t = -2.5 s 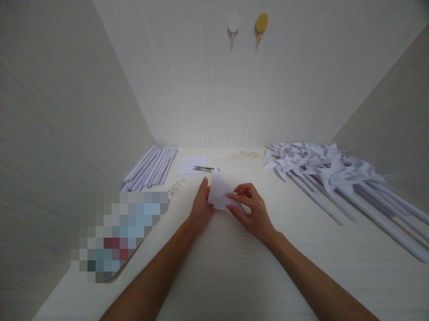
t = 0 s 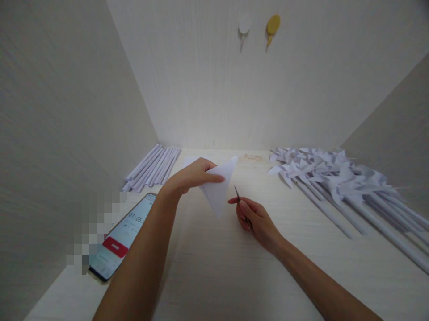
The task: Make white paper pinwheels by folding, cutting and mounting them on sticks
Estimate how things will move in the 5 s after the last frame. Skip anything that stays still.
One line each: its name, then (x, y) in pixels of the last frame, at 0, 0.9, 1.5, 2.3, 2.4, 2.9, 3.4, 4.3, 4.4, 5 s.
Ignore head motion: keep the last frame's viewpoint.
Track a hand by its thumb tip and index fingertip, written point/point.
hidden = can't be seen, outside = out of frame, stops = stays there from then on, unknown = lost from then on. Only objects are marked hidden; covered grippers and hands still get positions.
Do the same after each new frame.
white paper square: (219, 185) (219, 192) (218, 192) (209, 202) (209, 205) (208, 209) (205, 214) (206, 222) stops
small thread snips: (242, 206) (238, 213) (237, 212) (234, 224) (234, 225) (232, 228) (229, 230) (226, 236) stops
left hand: (226, 180)/(220, 185) (226, 188)/(223, 188) (225, 188)/(223, 189) (216, 201)/(215, 201) (216, 203)/(216, 204) (215, 208)/(215, 208) (214, 214)/(213, 213) (213, 225)/(213, 223) stops
right hand: (239, 200)/(229, 204) (233, 207)/(228, 216) (232, 207)/(229, 216) (230, 217)/(229, 231) (229, 219)/(228, 233) (227, 224)/(228, 238) (225, 229)/(228, 243) (224, 238)/(228, 250) stops

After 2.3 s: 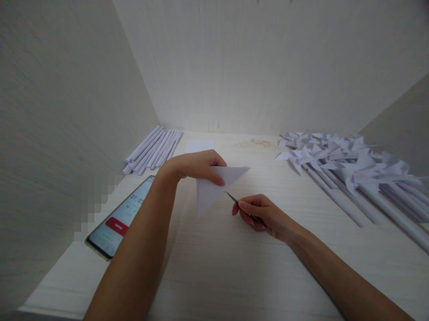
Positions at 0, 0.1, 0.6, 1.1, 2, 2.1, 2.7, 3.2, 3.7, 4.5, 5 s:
white paper square: (214, 186) (214, 189) (213, 193) (210, 198) (211, 207) stops
small thread snips: (243, 209) (243, 210) (240, 213) (237, 215) (233, 221) stops
left hand: (222, 185)/(221, 186) (222, 188)/(222, 188) (221, 192)/(221, 193) (220, 199)/(218, 198) (219, 210)/(218, 208) (218, 209)/(218, 208) (217, 210)/(218, 210) (218, 208)/(218, 207) stops
right hand: (237, 202)/(235, 216) (236, 204)/(234, 218) (234, 209)/(234, 222) (231, 214)/(234, 228) (230, 223)/(234, 235) stops

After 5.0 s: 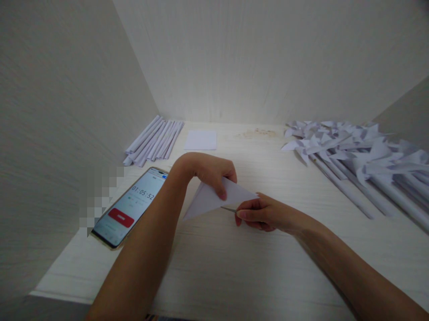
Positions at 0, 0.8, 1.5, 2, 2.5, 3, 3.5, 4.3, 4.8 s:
white paper square: (217, 198) (181, 176) (167, 165) (220, 151) (235, 169) (233, 170) (247, 168) (246, 165) (238, 164)
small thread snips: (239, 212) (241, 189) (205, 139) (207, 139) stops
left hand: (222, 198)/(224, 198) (190, 173)/(192, 172) (175, 165)/(179, 164) (225, 147)/(224, 148) (240, 162)/(237, 162) (238, 163)/(234, 163) (247, 170)/(240, 158) (247, 172)/(242, 161) (238, 168)/(234, 162)
right hand: (235, 217)/(239, 228) (239, 192)/(236, 191) (205, 140)/(204, 138) (244, 149)/(240, 148) (243, 182)/(243, 169) (242, 183)/(240, 169) (261, 167)/(252, 169) (258, 169)/(258, 166) (259, 177)/(252, 173)

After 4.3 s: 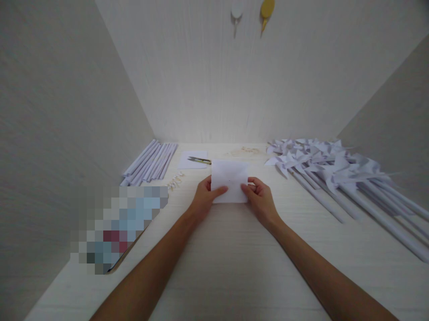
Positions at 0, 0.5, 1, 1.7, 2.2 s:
white paper square: (230, 182) (223, 181) (230, 184) (231, 190) (230, 191)
left hand: (230, 188)/(227, 179) (223, 185)/(220, 179) (230, 189)/(227, 186) (232, 192)/(230, 187) (231, 191)/(227, 185)
right hand: (240, 185)/(241, 183) (242, 192)/(236, 188) (236, 189)/(238, 192) (236, 190)/(240, 195) (235, 191)/(241, 189)

